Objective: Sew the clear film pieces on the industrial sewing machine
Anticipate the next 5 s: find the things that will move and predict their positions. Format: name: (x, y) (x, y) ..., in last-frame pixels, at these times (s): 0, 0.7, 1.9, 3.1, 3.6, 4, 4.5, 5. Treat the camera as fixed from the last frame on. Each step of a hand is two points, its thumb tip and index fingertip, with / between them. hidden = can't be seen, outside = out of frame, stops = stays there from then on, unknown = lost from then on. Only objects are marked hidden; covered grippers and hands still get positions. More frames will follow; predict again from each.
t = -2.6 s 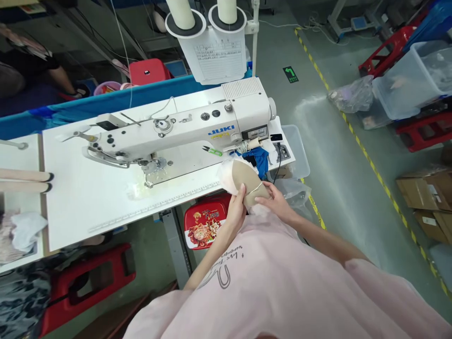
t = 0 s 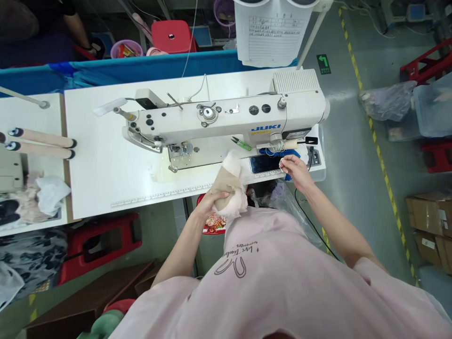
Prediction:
stack of translucent pale pink film pieces: (232, 186) (219, 167) (215, 170) (227, 158) (217, 167) (200, 174) (209, 171) (206, 170)
brown paper pattern piece: (225, 185) (210, 161) (208, 161) (212, 155) (195, 158) (199, 166) (212, 158) (221, 159)
white tie string: (282, 167) (269, 186) hidden hidden hidden hidden hidden hidden
left hand: (228, 188)/(229, 188) (211, 164)/(212, 163) (210, 166)/(211, 166) (216, 163)/(204, 149) (203, 169)/(207, 161) (172, 180)/(176, 169) (209, 176)/(214, 170) (215, 175)/(216, 169)
right hand: (281, 160)/(284, 161) (270, 186)/(266, 187) (258, 190)/(253, 190) (223, 160)/(220, 165) (204, 159)/(215, 163) (194, 177)/(210, 171) (219, 165)/(221, 171) (232, 160)/(230, 166)

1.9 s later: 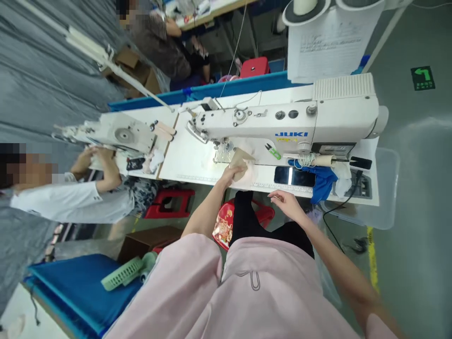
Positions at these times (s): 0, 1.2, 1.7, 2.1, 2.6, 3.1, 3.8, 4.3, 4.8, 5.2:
stack of translucent pale pink film pieces: (244, 169) (266, 158) (256, 166) (243, 168) (247, 168) (245, 166) (240, 168) (241, 161) (243, 154) (244, 148)
brown paper pattern piece: (240, 160) (246, 152) (235, 153) (235, 160) (246, 156) (254, 158) (287, 183) (292, 293) (320, 247) (291, 214)
left hand: (241, 164)/(242, 165) (243, 162)/(239, 149) (234, 166)/(240, 160) (210, 168)/(216, 161) (234, 171)/(241, 168) (241, 173)/(244, 169) (242, 172)/(248, 168) unknown
right hand: (272, 200)/(269, 199) (247, 160)/(247, 165) (234, 157)/(245, 163) (223, 169)/(237, 168) (244, 164)/(246, 171) (258, 163)/(256, 169) (286, 205)/(284, 198) (292, 291)/(291, 287) (315, 241)/(312, 239) (290, 224)/(287, 226)

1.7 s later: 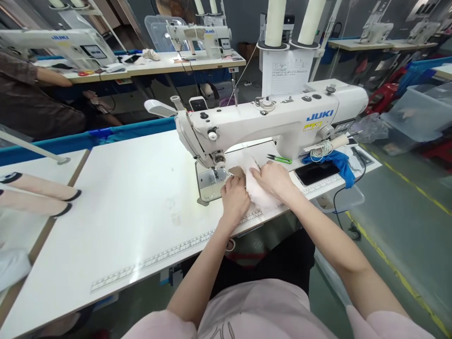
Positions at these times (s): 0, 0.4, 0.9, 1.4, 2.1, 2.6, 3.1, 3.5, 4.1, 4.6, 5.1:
clear plastic bag: (332, 278) (332, 278) (332, 278) (332, 278) (332, 278) (332, 278) (332, 278) (332, 278) (332, 278) (337, 281) (320, 248)
stack of translucent pale pink film pieces: (258, 188) (243, 197) (252, 194) (247, 195) (247, 201) (249, 195) (250, 190) (252, 186) stops
brown paper pattern piece: (238, 174) (249, 177) (260, 167) (268, 169) (323, 173) outside (354, 251) (317, 228) (296, 249) (311, 256) (350, 258)
left hand: (248, 187)/(249, 180) (212, 206)/(216, 192) (263, 185)/(265, 180) (266, 189)/(262, 187) (267, 187)/(268, 181) unknown
right hand: (252, 168)/(262, 176) (246, 189)/(259, 185) (270, 172)/(272, 184) (283, 166)/(280, 176) (348, 189)/(331, 190) (403, 337)/(395, 334) (348, 247)/(343, 247) (327, 238)/(326, 243) (358, 301)/(351, 302) (364, 282)/(362, 285) (322, 242)/(318, 237)

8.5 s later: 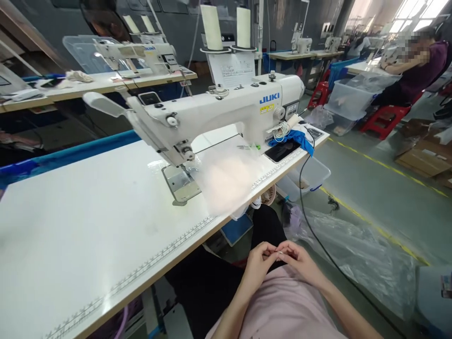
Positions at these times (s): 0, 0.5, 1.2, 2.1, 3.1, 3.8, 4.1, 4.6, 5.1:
stack of translucent pale pink film pieces: (226, 177) (226, 177) (226, 177) (226, 177) (226, 182) (234, 173) (230, 172) (235, 164) (225, 159)
white tie string: (278, 253) (269, 243) (276, 169) (280, 132) hidden hidden hidden hidden hidden
left hand: (279, 253)/(279, 255) (272, 244)/(268, 244) (263, 229)/(263, 230) (251, 247)/(252, 242) (220, 212)/(218, 200) (245, 207)/(234, 181) (241, 193)/(233, 174) (229, 175)/(228, 160) (220, 167)/(216, 157)
right hand: (280, 254)/(277, 253) (273, 240)/(271, 238) (278, 170)/(275, 170) (281, 132)/(278, 129) (237, 173)/(231, 161) (261, 159)/(254, 156) (265, 168)/(258, 165) (263, 170)/(254, 159) (265, 164)/(248, 155)

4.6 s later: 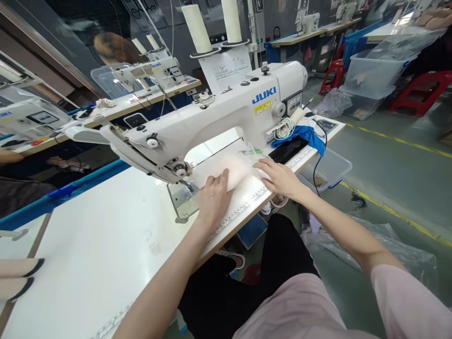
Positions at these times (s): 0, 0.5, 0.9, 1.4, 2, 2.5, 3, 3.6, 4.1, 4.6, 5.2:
stack of translucent pale pink film pieces: (237, 171) (225, 167) (224, 164) (224, 163) (223, 162) (234, 167) (232, 168) (237, 168) (239, 171) (241, 167) (228, 169)
green thread snips: (252, 152) (252, 152) (252, 152) (252, 152) (252, 152) (252, 152) (252, 152) (259, 152) (258, 147) (271, 160) (239, 150)
left hand: (228, 186)/(227, 170) (218, 179)/(214, 168) (217, 177)/(214, 169) (218, 176)/(214, 169) (217, 174)/(213, 171) (224, 185)/(225, 171) (227, 188)/(229, 176) (228, 187)/(230, 175) (227, 190)/(231, 176) (244, 182)/(234, 165) (242, 188)/(225, 165)
right hand: (265, 177)/(255, 166) (267, 170)/(248, 162) (261, 175)/(256, 173) (264, 178)/(257, 178) (242, 206)/(232, 204) (237, 185)/(231, 187) (242, 179)/(239, 178) (263, 152)/(256, 152) (263, 149)/(256, 146) (280, 165)/(273, 162) (244, 157)/(241, 157)

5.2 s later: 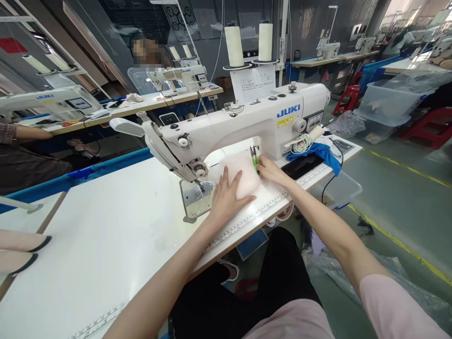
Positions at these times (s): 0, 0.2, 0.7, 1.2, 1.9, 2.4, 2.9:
stack of translucent pale pink film pieces: (242, 175) (240, 175) (248, 168) (252, 157) (250, 158) (250, 158) (242, 163)
green thread snips: (254, 158) (260, 158) (280, 178) (279, 179) (277, 181) (271, 173) (268, 179)
left hand: (254, 196)/(241, 171) (251, 197)/(237, 172) (251, 181)/(238, 166) (266, 169)/(253, 155) (256, 174)/(247, 157) (255, 179)/(247, 158) (238, 188)/(236, 171)
right hand: (260, 165)/(257, 165) (265, 162)/(261, 160) (286, 184)/(279, 172) (285, 182)/(282, 178) (279, 185)/(278, 182) (275, 169)/(274, 171) (278, 192)/(275, 185)

